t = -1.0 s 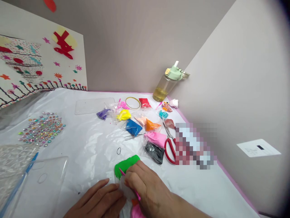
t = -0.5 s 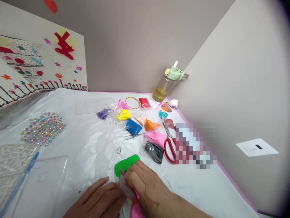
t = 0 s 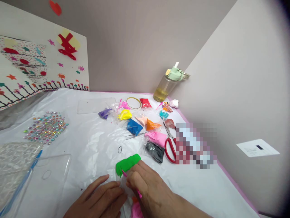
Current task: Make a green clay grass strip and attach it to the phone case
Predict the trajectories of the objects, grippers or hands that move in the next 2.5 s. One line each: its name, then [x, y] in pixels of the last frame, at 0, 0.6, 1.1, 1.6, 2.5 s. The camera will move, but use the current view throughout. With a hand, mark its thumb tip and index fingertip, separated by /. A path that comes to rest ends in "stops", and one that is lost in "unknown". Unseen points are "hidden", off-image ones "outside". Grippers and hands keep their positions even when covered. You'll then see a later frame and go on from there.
pink plastic sculpting tool: [132, 184] [133, 185] [132, 184] [169, 179] outside
right hand: [135, 182]/[128, 194] [139, 185]/[132, 195] [138, 186]/[133, 195] [161, 173]/[158, 184] [168, 79]/[170, 78]

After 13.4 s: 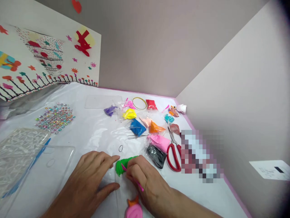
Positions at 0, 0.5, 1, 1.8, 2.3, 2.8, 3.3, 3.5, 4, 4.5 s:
pink plastic sculpting tool: [133, 178] [131, 179] [132, 181] [134, 183] [135, 187] [135, 184] [142, 183] [141, 183] [138, 184] [143, 177]
left hand: [118, 180]/[121, 159] [120, 182]/[121, 162] [119, 182]/[120, 162] [119, 183]/[118, 161] [119, 181]/[117, 161] [116, 183]/[116, 178] [119, 192]/[128, 191] [120, 193]/[127, 194] stops
right hand: [134, 175]/[126, 182] [133, 175]/[127, 183] [134, 179]/[128, 185] [135, 180]/[128, 186] [138, 186]/[131, 193] [138, 190]/[133, 192] [142, 187]/[133, 187] [143, 186]/[132, 187] [144, 186]/[131, 188] [139, 180]/[135, 184]

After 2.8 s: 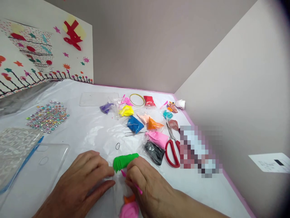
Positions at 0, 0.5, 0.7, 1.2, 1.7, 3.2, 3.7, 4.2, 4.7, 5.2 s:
pink plastic sculpting tool: [132, 182] [139, 181] [138, 181] [135, 182] [140, 175] [132, 174] [132, 175] [134, 178] stops
left hand: [113, 181]/[113, 177] [114, 190]/[125, 190] [115, 192]/[124, 192] [117, 192]/[124, 193] [116, 190]/[124, 192] [119, 191]/[124, 193] [120, 192]/[125, 192] [117, 189]/[125, 192] [116, 189]/[125, 191] [115, 187]/[125, 190]
right hand: [136, 187]/[130, 190] [139, 184]/[130, 185] [140, 184]/[129, 185] [142, 183]/[128, 186] [136, 177]/[132, 182] [138, 172]/[126, 178] [137, 174]/[128, 180] [139, 176]/[128, 181] [138, 177]/[128, 182] [138, 181]/[132, 186]

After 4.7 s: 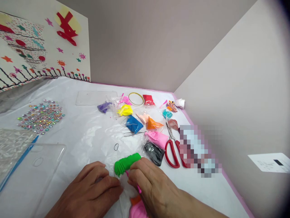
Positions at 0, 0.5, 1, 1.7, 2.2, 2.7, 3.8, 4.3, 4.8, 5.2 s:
pink plastic sculpting tool: [134, 182] [135, 181] [138, 182] [136, 177] [133, 175] [133, 177] [135, 181] [136, 182] [145, 174] [137, 173]
right hand: [138, 180]/[127, 185] [138, 183]/[131, 189] [138, 180]/[128, 185] [134, 176]/[126, 177] [136, 173]/[126, 179] [136, 177]/[127, 181] [137, 180]/[129, 185] [137, 183]/[131, 188] [142, 176]/[134, 180] [138, 173]/[129, 177]

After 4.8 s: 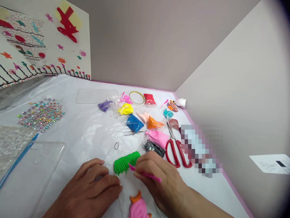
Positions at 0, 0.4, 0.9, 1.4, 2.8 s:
pink plastic sculpting tool: [145, 174] [138, 173] [133, 174] [135, 177] [138, 182]
right hand: [142, 175]/[135, 179] [138, 172]/[129, 176] [139, 172]/[128, 176] [139, 173]/[129, 178] [140, 180]/[131, 182]

